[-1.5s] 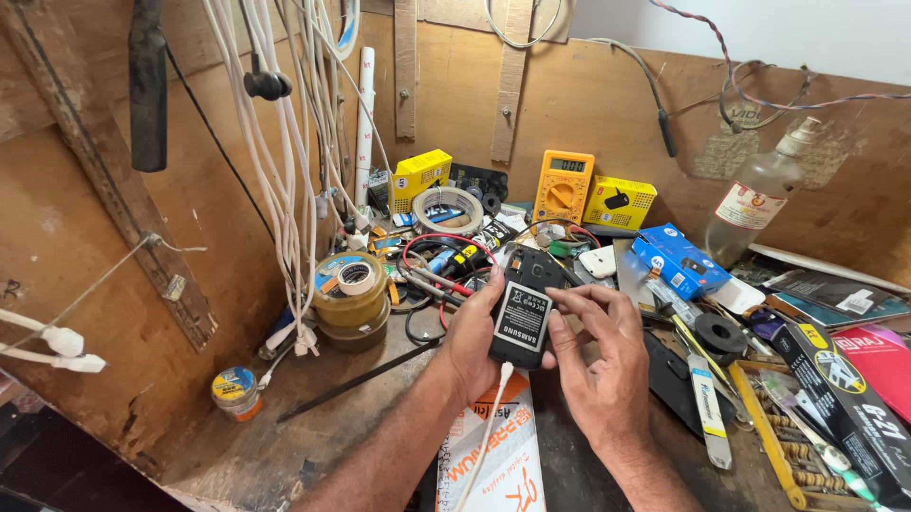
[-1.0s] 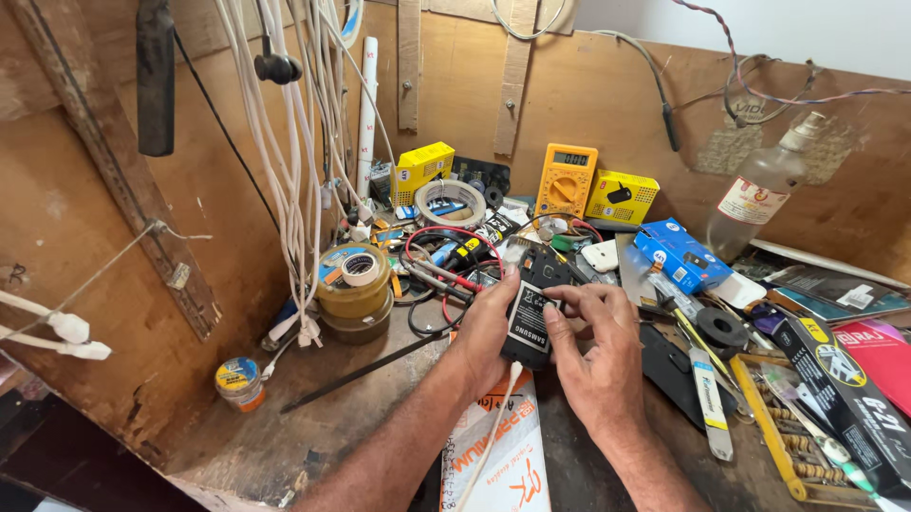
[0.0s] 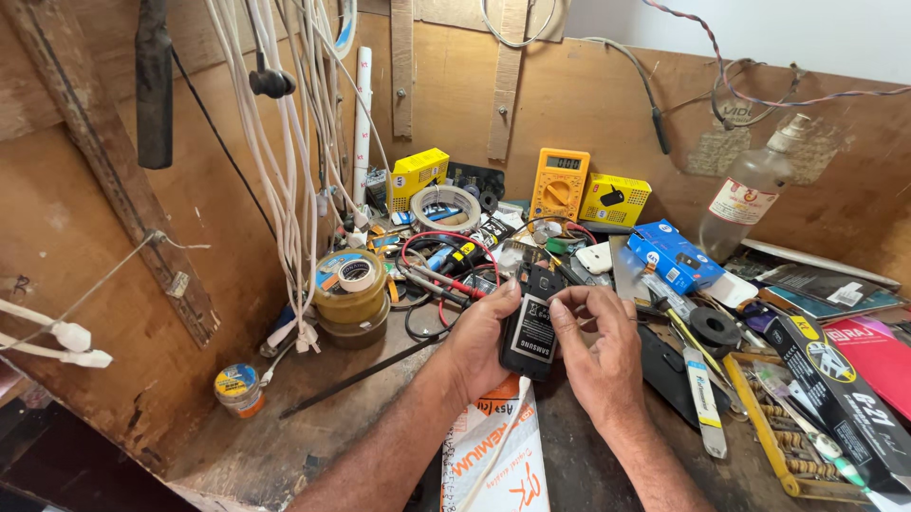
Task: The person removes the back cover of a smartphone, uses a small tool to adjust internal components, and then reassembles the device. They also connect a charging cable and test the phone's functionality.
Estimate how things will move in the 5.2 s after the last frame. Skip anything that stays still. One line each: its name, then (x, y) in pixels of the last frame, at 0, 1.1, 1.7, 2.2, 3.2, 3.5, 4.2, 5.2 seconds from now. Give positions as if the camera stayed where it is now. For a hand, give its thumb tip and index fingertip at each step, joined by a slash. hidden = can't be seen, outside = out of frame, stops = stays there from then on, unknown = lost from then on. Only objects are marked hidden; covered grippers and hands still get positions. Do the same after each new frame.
white Samsung smartphone with open black back: (535, 321) (525, 313) (534, 305) (527, 358) (535, 367) (536, 364) stops
Samsung phone battery: (535, 329) (525, 319) (533, 312) (520, 362) (532, 366) (533, 363) stops
white charging cable: (504, 434) (503, 429) (521, 433) (421, 478) (422, 486) (425, 483) (426, 487) hidden
left hand: (511, 280)/(540, 284) (533, 293)/(544, 286) (544, 286)/(549, 270) (549, 352)/(539, 335) (554, 398)/(535, 314) (554, 399)/(534, 319) (556, 394)/(525, 325) (555, 394)/(525, 328)
right hand: (553, 306)/(559, 304) (557, 368)/(554, 366) (530, 376)/(521, 405) (607, 371)/(590, 375) (675, 351)/(677, 353) (660, 359)/(677, 362) (644, 316)/(640, 307) (546, 312)/(551, 315)

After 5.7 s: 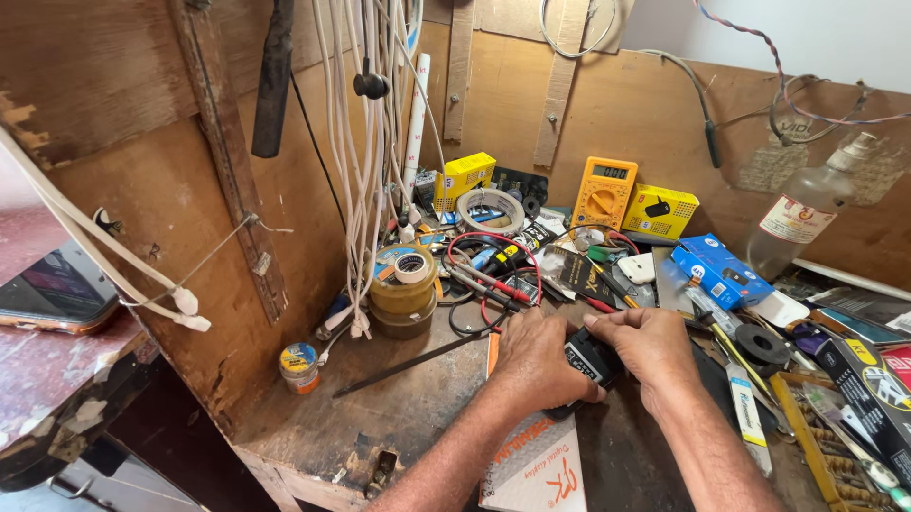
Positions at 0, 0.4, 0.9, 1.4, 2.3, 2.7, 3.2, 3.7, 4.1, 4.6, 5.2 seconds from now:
white Samsung smartphone with open black back: (585, 366) (582, 367) (583, 368) (586, 367) (583, 371) (588, 368) (560, 359) (565, 372) stops
Samsung phone battery: (579, 364) (578, 364) (580, 365) (578, 364) (578, 366) (569, 362) (557, 356) (560, 368) stops
white charging cable: hidden hidden hidden hidden hidden hidden (450, 427) (439, 438) (442, 447) hidden hidden
left hand: (600, 400)/(565, 336) (600, 402)/(564, 337) (599, 402)/(566, 339) (601, 398)/(569, 335) (590, 396)/(565, 338) (588, 393)/(557, 343) (560, 387)/(563, 317) (567, 409)/(575, 345) (574, 403)/(570, 337) (580, 405)/(571, 336) (580, 408)/(571, 340)
right hand: (589, 321)/(596, 326) (587, 326)/(594, 329) (582, 330)/(602, 335) (629, 321)/(631, 314) (654, 330)/(659, 321) (662, 330)/(665, 323) (659, 331)/(665, 325) (662, 333)/(665, 327) (663, 331)/(668, 325) (667, 340)/(676, 339) (658, 345)/(664, 340)

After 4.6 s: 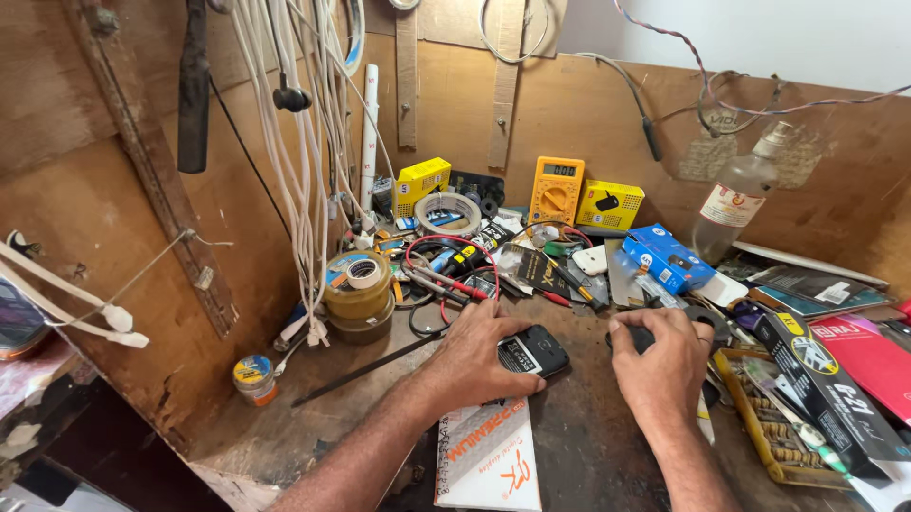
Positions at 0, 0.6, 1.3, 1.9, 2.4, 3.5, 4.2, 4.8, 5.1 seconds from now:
white Samsung smartphone with open black back: (524, 357) (523, 359) (529, 355) (515, 308) (524, 318) (521, 319) (523, 317) (533, 337) (539, 344)
Samsung phone battery: (517, 356) (518, 356) (528, 352) (520, 309) (522, 321) (583, 323) (644, 327) (638, 340) (638, 340)
white charging cable: hidden hidden hidden (463, 408) (481, 427) (483, 426) (490, 435) (504, 452) (516, 456)
flat metal pry tool with white and blue label: (705, 417) (705, 417) (705, 417) (705, 417) (705, 417) (705, 417) (692, 385) (682, 360) (690, 371)
left hand: (534, 392)/(524, 327) (534, 394)/(525, 331) (541, 390)/(516, 321) (510, 282)/(541, 290) (502, 282)/(545, 295) (505, 284)/(549, 295) (520, 288)/(531, 300) (543, 319)/(540, 302) (544, 324)/(542, 306)
right hand: (614, 323)/(622, 322) (605, 329)/(610, 324) (608, 330)/(612, 327) (610, 329)/(615, 328) (557, 313)/(560, 310) (616, 305)/(632, 299) (675, 324)/(685, 313) (673, 370)/(704, 368) (679, 383)/(702, 368)

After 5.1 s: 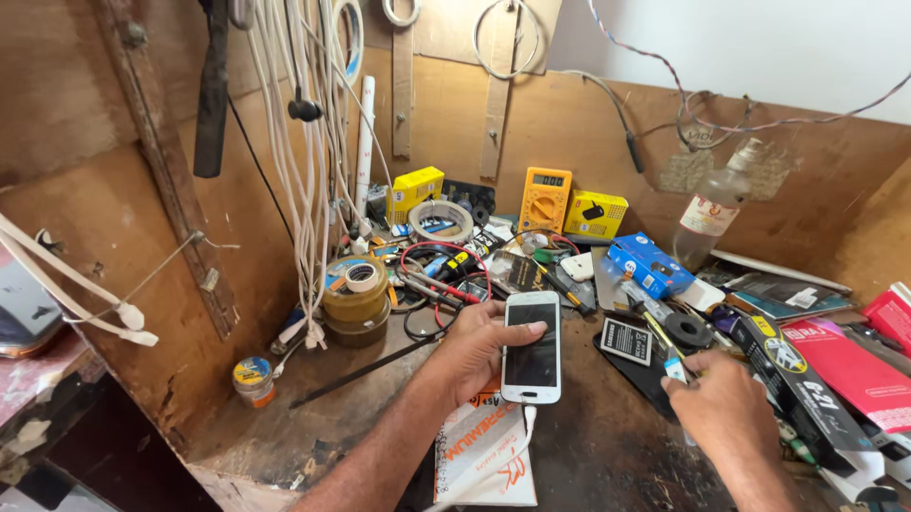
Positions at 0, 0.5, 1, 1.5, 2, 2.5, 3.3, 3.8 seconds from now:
white Samsung smartphone with open black back: (532, 347) (506, 300) (477, 196) (481, 223) (457, 387) (495, 324) (522, 318) (522, 319)
white charging cable: (510, 458) (496, 414) (473, 448) (416, 336) stops
flat metal pry tool with white and blue label: (676, 371) (559, 366) (518, 386) (541, 363) (562, 343) (581, 324) (556, 308) (556, 309)
left hand: (537, 327)/(535, 310) (510, 271)/(501, 269) (478, 161)/(452, 162) (484, 172)/(481, 172) (461, 346)/(465, 332) (487, 300)/(485, 292) (514, 298)/(506, 272) (514, 299)/(508, 273)
right hand: (666, 384)/(687, 370) (530, 370)/(543, 392) (474, 370)/(483, 403) (489, 207)/(464, 203) (450, 271)/(440, 271) (600, 289)/(555, 304) (555, 314)/(561, 300) (555, 316)/(559, 299)

